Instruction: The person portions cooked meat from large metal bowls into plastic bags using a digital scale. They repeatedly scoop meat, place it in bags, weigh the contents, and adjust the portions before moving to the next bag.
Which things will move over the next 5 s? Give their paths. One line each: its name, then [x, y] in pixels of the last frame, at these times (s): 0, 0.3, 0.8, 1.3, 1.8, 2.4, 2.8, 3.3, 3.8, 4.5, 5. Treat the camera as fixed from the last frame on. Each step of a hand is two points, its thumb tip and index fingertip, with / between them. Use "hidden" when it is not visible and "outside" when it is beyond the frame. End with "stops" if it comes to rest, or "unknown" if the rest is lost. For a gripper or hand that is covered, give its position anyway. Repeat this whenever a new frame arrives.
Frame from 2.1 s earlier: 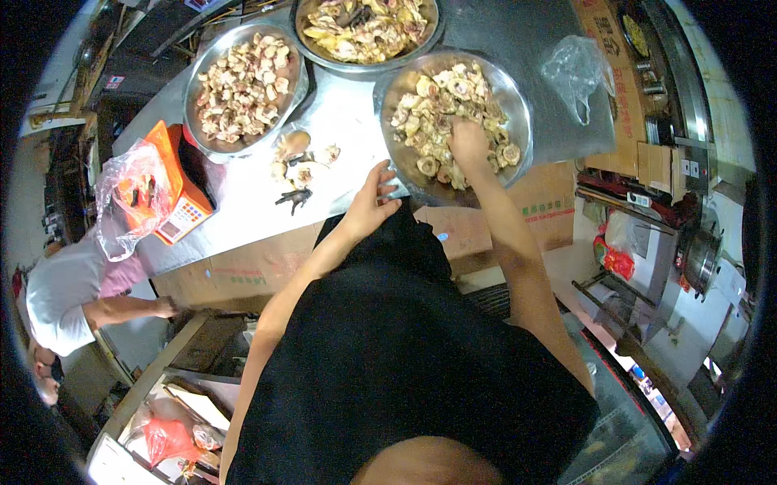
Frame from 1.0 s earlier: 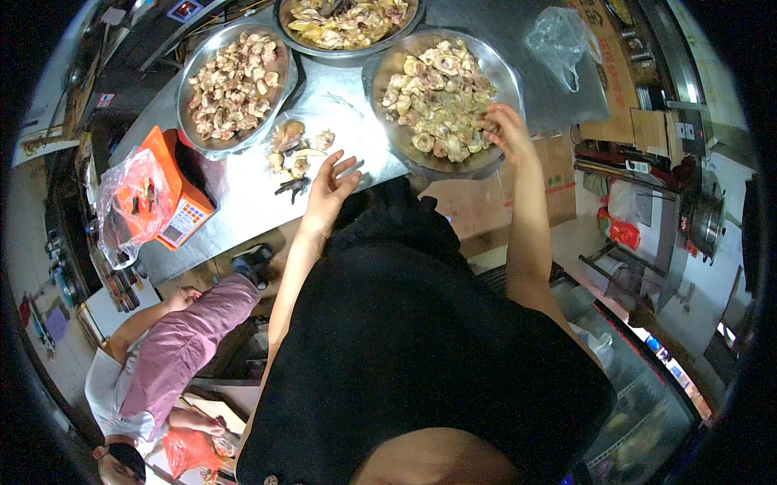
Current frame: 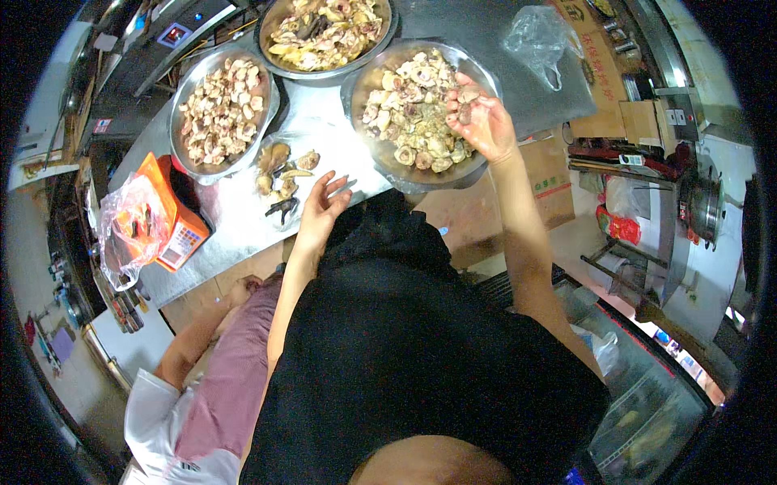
small brown meat pieces: [465, 112] [472, 94] [422, 68] [349, 115] [428, 444] [432, 416] [431, 413] hidden hidden hidden hidden
handful of pale chopped meat: hidden hidden hidden hidden hidden hidden hidden hidden hidden [408, 122] [439, 102]
left hand: [347, 196]/[334, 172] [353, 188]/[341, 163] [330, 186]/[318, 165] [274, 201]/[273, 177] [303, 212]/[317, 187] [394, 242]/[406, 214] [418, 248]/[424, 222] [343, 209]/[342, 174] [396, 160]/[369, 101] [418, 143]/[401, 88] [443, 122]/[432, 61]
right hand: [480, 95]/[460, 76] [472, 91]/[468, 70] [472, 55]/[430, 50] [385, 97]/[362, 86] [482, 290]/[485, 289] [430, 410]/[428, 426] [418, 416]/[419, 432] [475, 246]/[497, 237] [465, 140]/[460, 142] [417, 109]/[412, 104] [448, 80]/[431, 79]

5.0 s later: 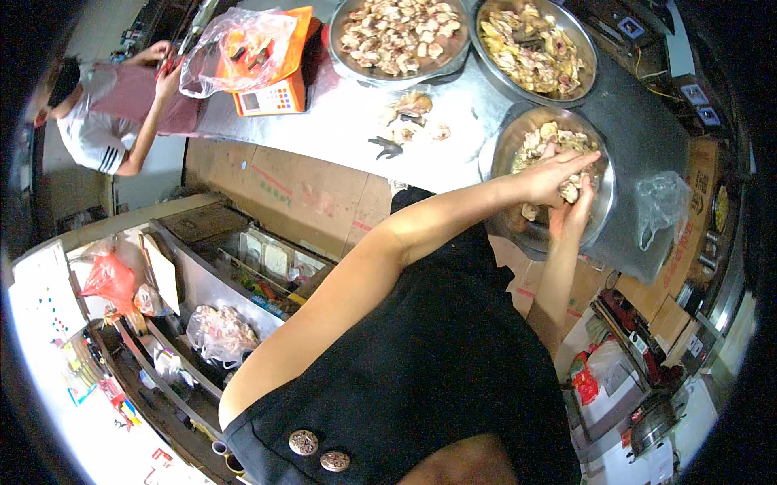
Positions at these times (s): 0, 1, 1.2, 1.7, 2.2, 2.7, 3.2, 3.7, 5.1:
handful of pale chopped meat: [571, 184] [420, 119] [421, 120] [414, 122] stops
handful of pale chopped meat: hidden hidden hidden hidden [563, 172] [561, 162] [584, 167] [278, 15] [247, 52]
left hand: [560, 200]/[594, 154] [396, 140]/[387, 85] [399, 137]/[389, 88] [446, 174]/[440, 123] [541, 172]/[556, 111] [544, 177]/[574, 130] [577, 182]/[593, 130] [295, 43]/outside [523, 202]/[524, 143]
right hand: [590, 176]/[577, 161] [450, 135]/[456, 123] [447, 133]/[449, 119] [471, 157]/[482, 139] [614, 173]/[596, 173] [564, 158]/[569, 151] [582, 156]/[592, 142] [265, 20]/outside [554, 198]/[547, 198]

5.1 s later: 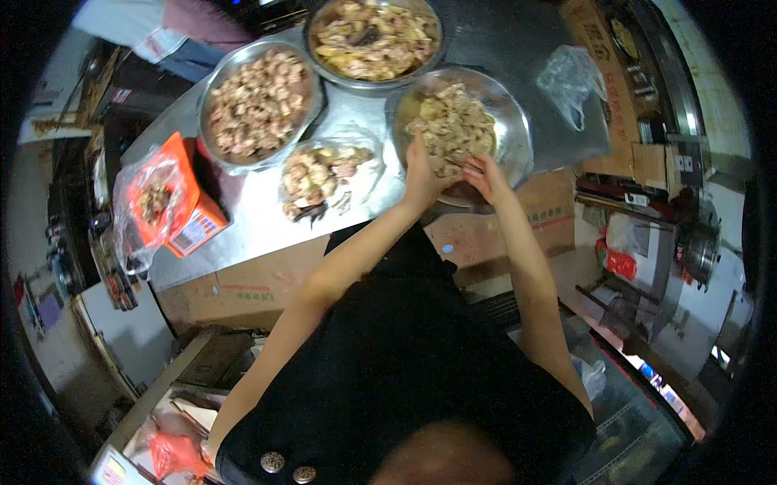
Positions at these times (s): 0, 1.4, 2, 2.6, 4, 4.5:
handful of pale chopped meat: [452, 150] [477, 117] [147, 205] [148, 192] [154, 188] [154, 188]
few pieces of pale meat: hidden hidden hidden hidden [473, 148] [467, 162]
left hand: [454, 176]/[421, 127] [481, 145]/[461, 79] [174, 204]/[117, 202] [145, 203]/[118, 178] [194, 205]/[151, 166] [310, 175]/[295, 127]
right hand: [479, 151]/[474, 155] [473, 97]/[471, 86] [137, 194]/[140, 186] [167, 171]/[156, 155] [462, 128]/[474, 119] [466, 154]/[484, 147]

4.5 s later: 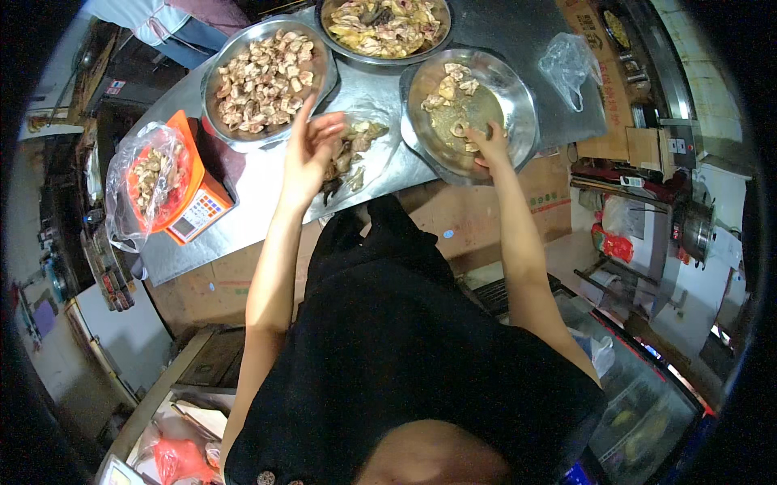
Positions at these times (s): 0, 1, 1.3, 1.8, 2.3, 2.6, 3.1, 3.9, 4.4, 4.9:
few pieces of pale meat: [471, 137] [152, 178] [162, 170] hidden hidden hidden hidden hidden hidden hidden
handful of pinkish chopped meat: hidden hidden hidden hidden hidden hidden [262, 84] [275, 93] [244, 61] [220, 30]
left hand: [327, 145]/[312, 98] [218, 251]/[208, 227] [213, 269]/[203, 245] [221, 246]/[217, 221] [271, 174]/[262, 142] [343, 105]/[326, 70] [281, 119]/[219, 105] [292, 113]/[249, 81] [272, 80]/[224, 47] [255, 51]/[192, 10]
right hand: [471, 129]/[486, 122] [160, 183]/[153, 167] [172, 168]/[154, 153] [251, 81]/[252, 74] [380, 77]/[386, 61] [424, 36]/[423, 36] [282, 41]/[291, 35] [262, 89]/[285, 72] [244, 66]/[249, 42] [215, 33]/[222, 6]

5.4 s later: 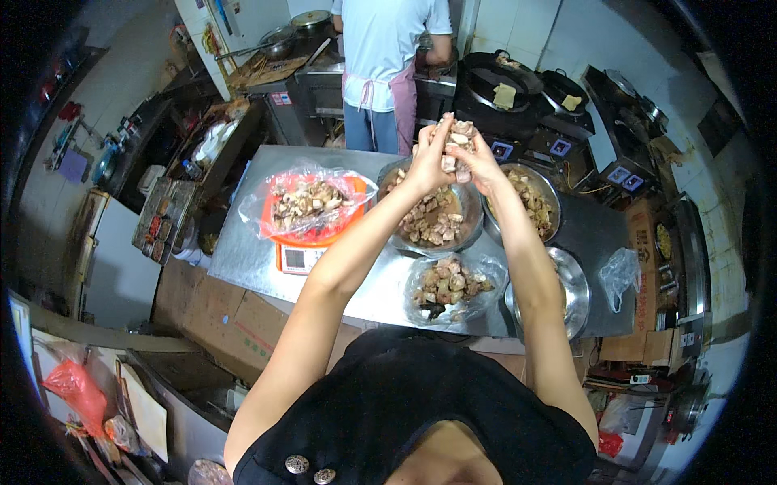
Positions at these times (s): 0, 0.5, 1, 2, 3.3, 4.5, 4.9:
handful of pinkish chopped meat: [458, 145] [457, 149] [455, 150] [303, 188] [313, 201] [313, 201] hidden
right hand: [446, 146]/[454, 127] [445, 149]/[453, 128] [446, 152]/[452, 131] [302, 195]/[300, 174] [343, 244]/[340, 234] [354, 191]/[349, 176] [318, 210]/[297, 195]

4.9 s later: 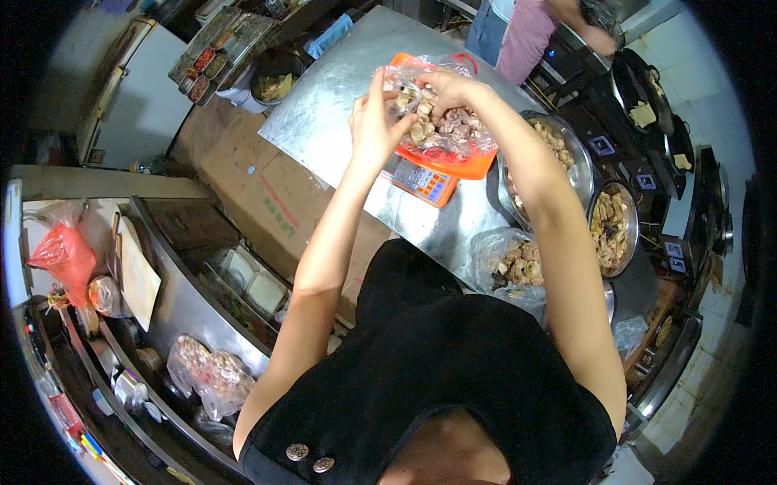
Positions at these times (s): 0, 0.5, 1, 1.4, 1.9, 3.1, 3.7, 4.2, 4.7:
clear plastic bag of meat: [435, 112] [435, 112] [435, 112] [435, 112] [438, 103] [199, 356] [186, 324] [212, 355] [212, 355]
clear plastic bag of meat: [510, 264] [510, 264] [510, 264] [510, 264] [510, 264] [510, 264] [510, 264] [520, 263] [541, 279]
chunk of cooked meat: [427, 92] [552, 119] [570, 194] hidden hidden hidden hidden hidden hidden
left hand: [412, 119]/[380, 71] [339, 144]/[299, 115] [310, 163]/[277, 147] [405, 115]/[382, 72] [370, 84]/[360, 44] [45, 325]/[39, 294] [154, 284]/[150, 287] [487, 252]/[475, 224] [486, 227]/[487, 212]
right hand: [440, 120]/[419, 87] [540, 128]/[544, 107] [557, 194]/[565, 192] [495, 125]/[513, 109] [505, 100]/[500, 91] [557, 128]/[544, 94] [599, 253]/[606, 245] [546, 275]/[556, 271] [632, 273]/[623, 274]

